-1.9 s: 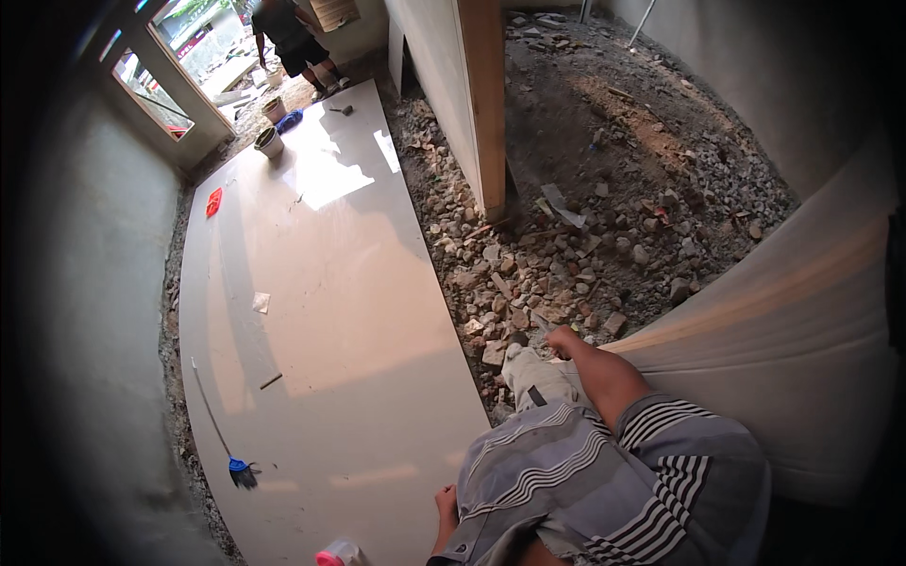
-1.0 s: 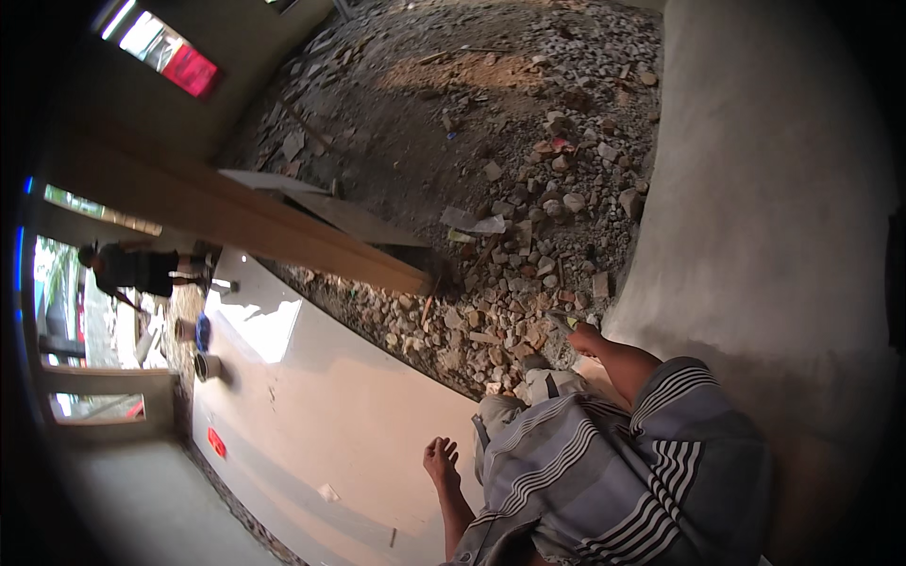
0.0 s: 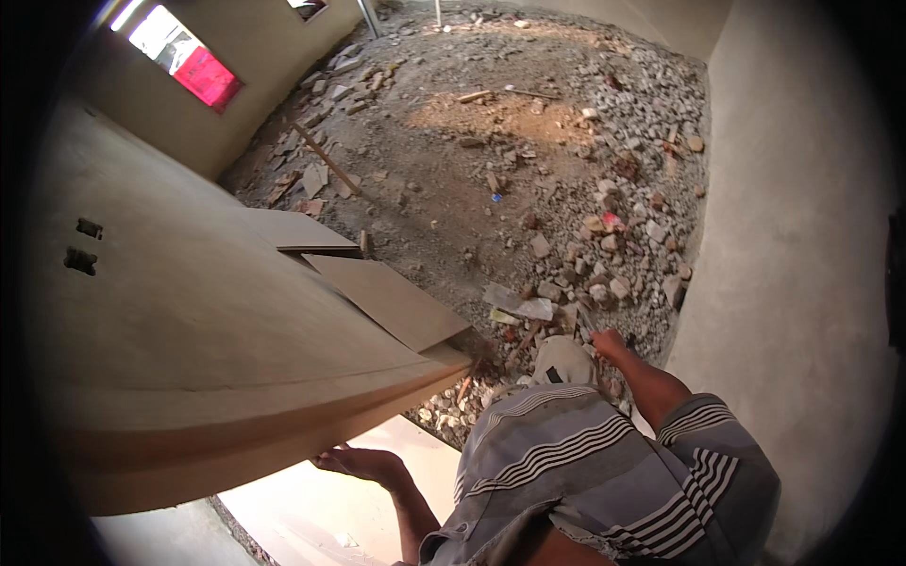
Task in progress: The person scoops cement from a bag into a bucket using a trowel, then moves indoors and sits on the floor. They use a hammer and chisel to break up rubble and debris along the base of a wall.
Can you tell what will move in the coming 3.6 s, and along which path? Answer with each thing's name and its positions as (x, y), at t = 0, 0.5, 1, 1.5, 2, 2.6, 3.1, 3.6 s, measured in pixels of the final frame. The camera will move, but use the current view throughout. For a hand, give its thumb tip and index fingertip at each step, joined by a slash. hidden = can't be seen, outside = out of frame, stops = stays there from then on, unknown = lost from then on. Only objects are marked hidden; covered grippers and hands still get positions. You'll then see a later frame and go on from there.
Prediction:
hammer with dark metal handle: (586, 320) (525, 261) (469, 211) (466, 229) (487, 294) (511, 289) (531, 303) (630, 325)
left hand: (321, 458)/(309, 443) (353, 501)/(334, 488) (337, 499)/(343, 519) (514, 441)/(485, 457) (722, 320)/(726, 325) (569, 222)/(571, 217) (569, 185)/(573, 185) (770, 303)/(787, 304)
right hand: (593, 334)/(597, 344) (541, 252)/(549, 253) (483, 201)/(491, 198) (469, 210)/(465, 199) (491, 267)/(477, 263) (497, 262)/(491, 274) (511, 287)/(502, 294) (607, 308)/(606, 318)

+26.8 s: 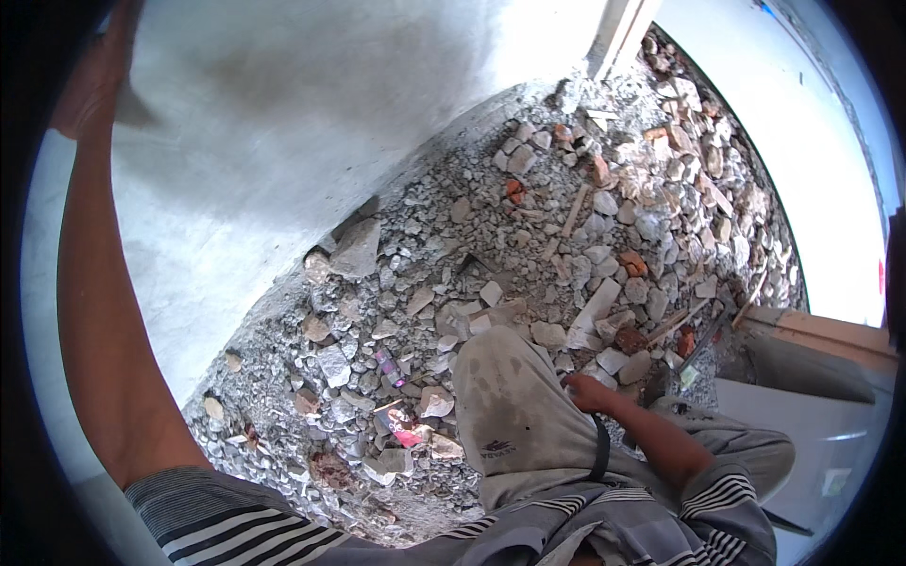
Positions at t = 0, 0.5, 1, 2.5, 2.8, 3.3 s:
clear plastic wrapper: (593, 314) (590, 319) (642, 301) hidden hidden (709, 483)
small yellow-green wrapper: (688, 378) (688, 378) (688, 378) (688, 378) (685, 366) (699, 423)
right hand: (568, 396)/(564, 388) (593, 354)/(582, 344) (659, 274)/(649, 269) (687, 381)/(690, 368) (679, 387)/(684, 377) (681, 431)/(685, 430)

